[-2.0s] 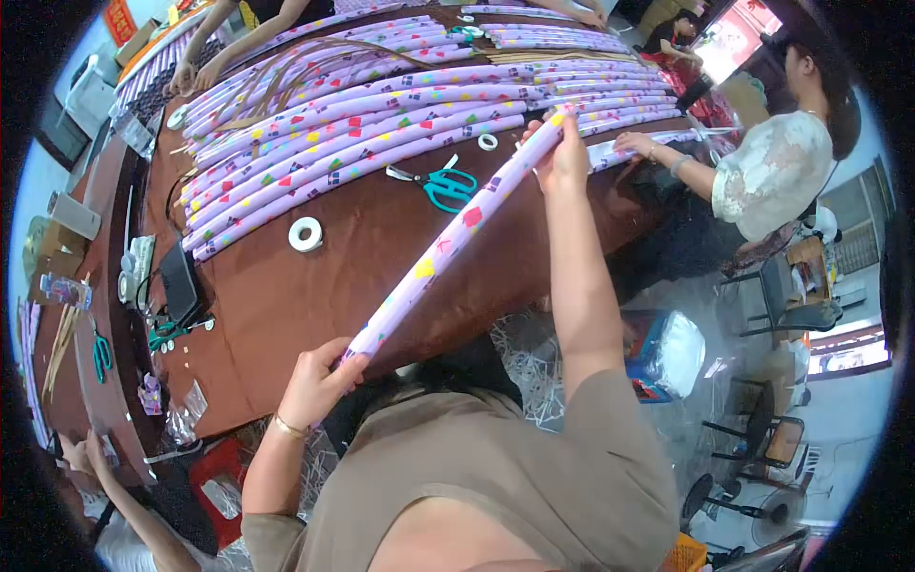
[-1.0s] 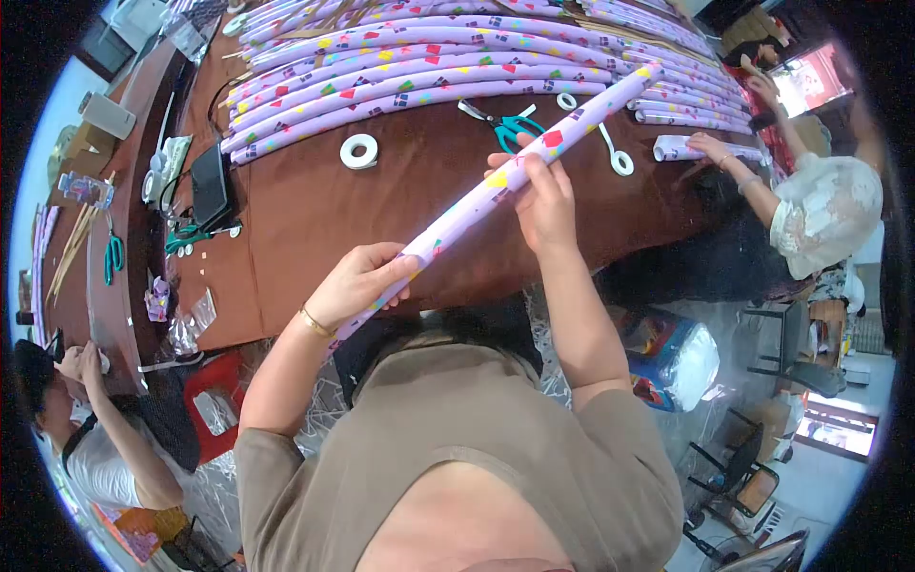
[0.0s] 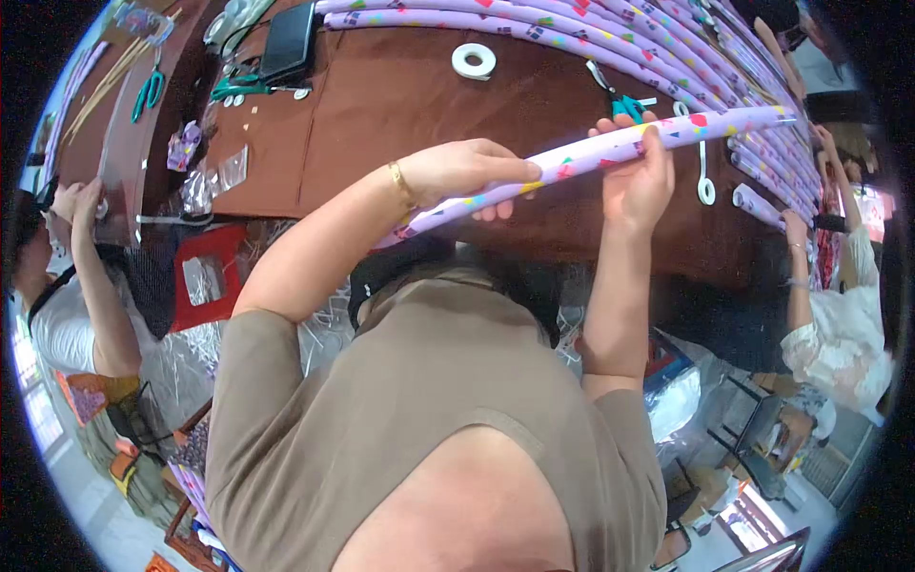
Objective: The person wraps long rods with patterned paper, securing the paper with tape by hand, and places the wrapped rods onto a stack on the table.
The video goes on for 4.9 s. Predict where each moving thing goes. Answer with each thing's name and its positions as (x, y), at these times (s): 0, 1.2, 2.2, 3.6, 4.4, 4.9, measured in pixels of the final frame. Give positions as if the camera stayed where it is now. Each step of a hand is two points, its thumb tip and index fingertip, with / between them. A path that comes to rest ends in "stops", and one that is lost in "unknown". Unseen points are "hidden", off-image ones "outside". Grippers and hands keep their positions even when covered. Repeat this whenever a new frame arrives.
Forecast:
purple patterned paper-wrapped rod: (579, 157) (506, 65) (548, 1) (471, 79) stops
purple patterned paper-wrapped rod: hidden hidden hidden outside (493, 97) (483, 110)
left hand: (538, 170)/(525, 197) (293, 120)/(337, 113) (358, 127)/(396, 123) (421, 132)/(441, 121) (381, 56)/(409, 42) (381, 53)/(406, 56)
right hand: (654, 128)/(642, 112) (697, 95)/(677, 84) (639, 23)/(624, 34) (595, 5)/outside (574, 176)/(580, 159) (571, 205)/(568, 198)

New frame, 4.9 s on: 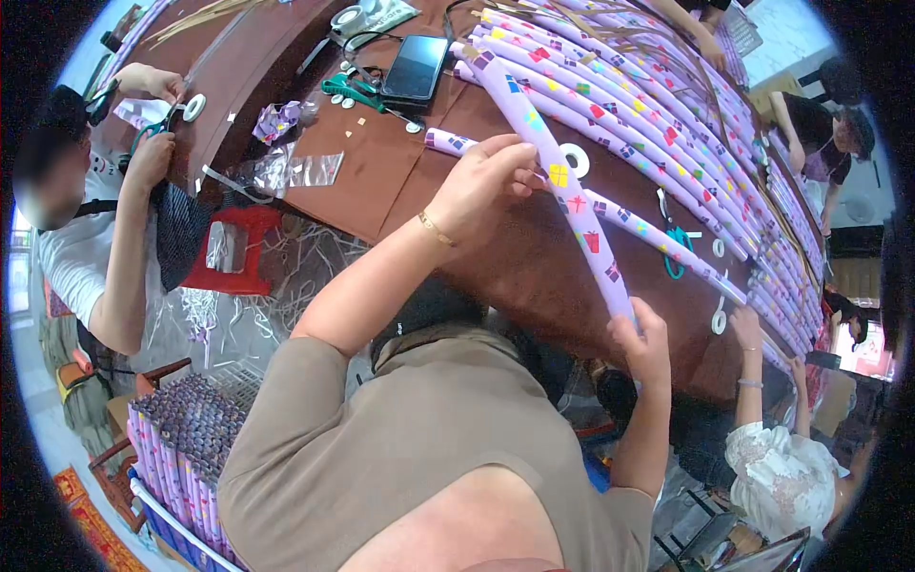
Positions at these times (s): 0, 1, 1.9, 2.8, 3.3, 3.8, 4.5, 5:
purple patterned paper-wrapped rod: (583, 222) (574, 235) (572, 245) (574, 262) (570, 262) stops
left hand: (528, 143)/(542, 152) (525, 152)/(533, 168) (527, 176)/(534, 179) (563, 235)/(565, 218) (558, 240)/(565, 218) (549, 234)/(551, 226) (548, 240)/(550, 225) (562, 265)/(565, 223)
right hand: (618, 317)/(616, 309) (606, 328)/(601, 329) (600, 332)/(595, 336) (589, 326)/(582, 322) (587, 326)/(582, 325) (582, 328)/(580, 331) (580, 326)/(578, 331) (575, 316)/(573, 319)

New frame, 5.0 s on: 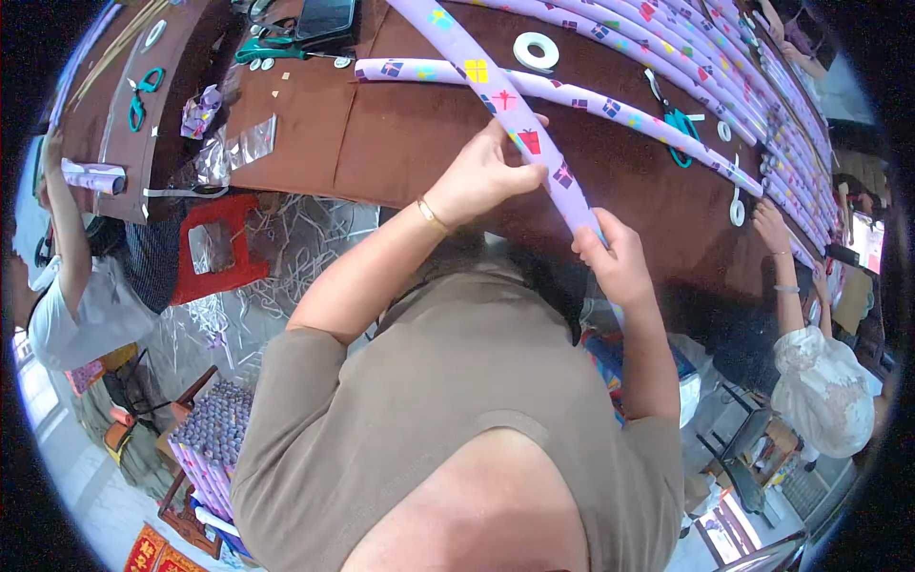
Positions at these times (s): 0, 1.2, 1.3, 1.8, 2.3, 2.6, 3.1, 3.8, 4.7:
left hand: (548, 169)/(542, 120) (562, 197)/(557, 128) (561, 200)/(558, 129) (554, 206)/(556, 133) (556, 208)/(552, 131) (562, 185)/(560, 133) (561, 170)/(562, 137) (545, 139)/(562, 140) (551, 156)/(544, 145)
right hand: (578, 227)/(576, 230) (563, 218)/(555, 214) (561, 219)/(554, 215) (555, 221)/(550, 218) (552, 220)/(546, 215) (563, 208)/(545, 208) (558, 206)/(535, 201) (555, 189)/(532, 197) (552, 204)/(529, 194)

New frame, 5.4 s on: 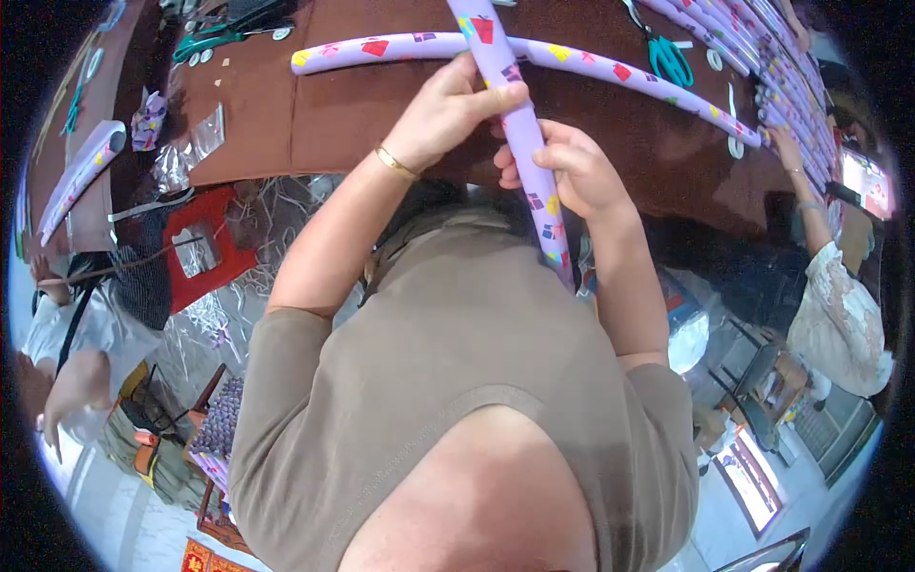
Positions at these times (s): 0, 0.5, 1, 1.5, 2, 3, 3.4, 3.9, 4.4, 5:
purple patterned paper-wrapped rod: (543, 54) (543, 54) (543, 54) (543, 54) (543, 54) (543, 54) (529, 64) outside outside outside
purple patterned paper-wrapped rod: (510, 97) (560, 115) hidden hidden (854, 156) (790, 132) (774, 136) (793, 94) outside outside
left hand: (523, 85)/(519, 72) outside outside (790, 53)/(760, 23) (752, 71)/(743, 60) (722, 98)/(717, 63) (565, 70)/(570, 42) outside outside outside
right hand: (535, 152)/(500, 132) (578, 219)/(552, 183) (806, 142)/(807, 132) (813, 87)/(802, 64) (812, 136)/(807, 120) (804, 143)/(799, 124) (785, 140)/(782, 116) (754, 82)/(758, 68) outside (725, 11)/(725, 2)

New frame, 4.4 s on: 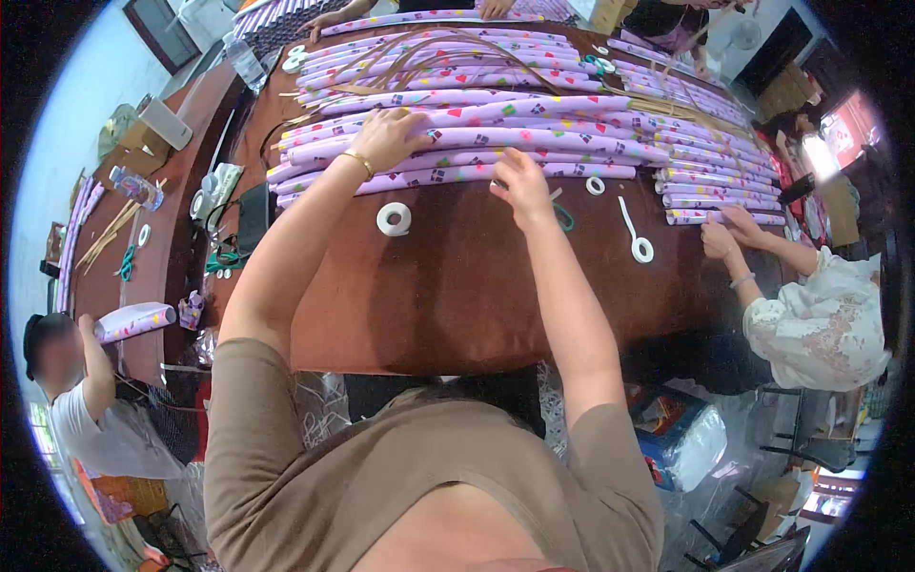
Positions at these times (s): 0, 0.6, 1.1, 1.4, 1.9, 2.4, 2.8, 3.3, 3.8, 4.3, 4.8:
purple patterned paper-wrapped rod: (455, 117) (455, 116) (447, 134) stops
purple patterned paper-wrapped rod: (493, 139) (475, 134) (445, 156) stops
teal-handled scissors: (559, 213) (559, 213) (536, 215) (588, 222) (590, 224) (600, 227) (607, 229) (614, 237) stops
white tape roll: (393, 219) (393, 219) (393, 219) (393, 219) (396, 218) (377, 233) (336, 242) stops
brown-framed eyeglasses: hidden hidden hidden hidden hidden hidden hidden hidden hidden (138, 332) (237, 361)
left hand: (428, 140)/(424, 116) (384, 160)/(373, 133) (378, 169)/(381, 133) (376, 171)/(383, 131) (389, 218)/(382, 205) (378, 248)/(369, 234) (352, 252)/(337, 224) (186, 550)/(97, 429) (171, 562)/(170, 547) (119, 371)/(113, 364) (240, 339)/(234, 338)
right hand: (497, 162)/(505, 151) (570, 138)/(571, 127) (536, 234)/(544, 205) (585, 235)/(591, 212) (581, 236)/(592, 221) (594, 240)/(605, 230) (603, 235)/(615, 225) unknown

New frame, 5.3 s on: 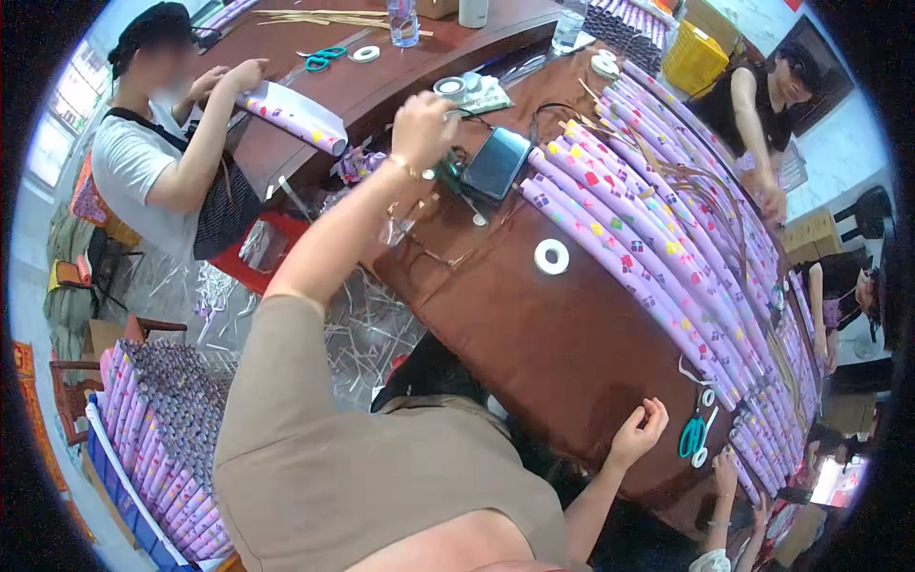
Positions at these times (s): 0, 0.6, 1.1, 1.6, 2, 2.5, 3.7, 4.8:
small pale handheld fan: (456, 86) (462, 84) (410, 56) stops
white tissue: hidden hidden hidden (491, 87) (656, 151) hidden outside outside
left hand: (459, 119)/(448, 109) (472, 87)/(429, 68) (425, 60)/(395, 39) (480, 90)/(475, 89) (616, 156)/(630, 135) unknown

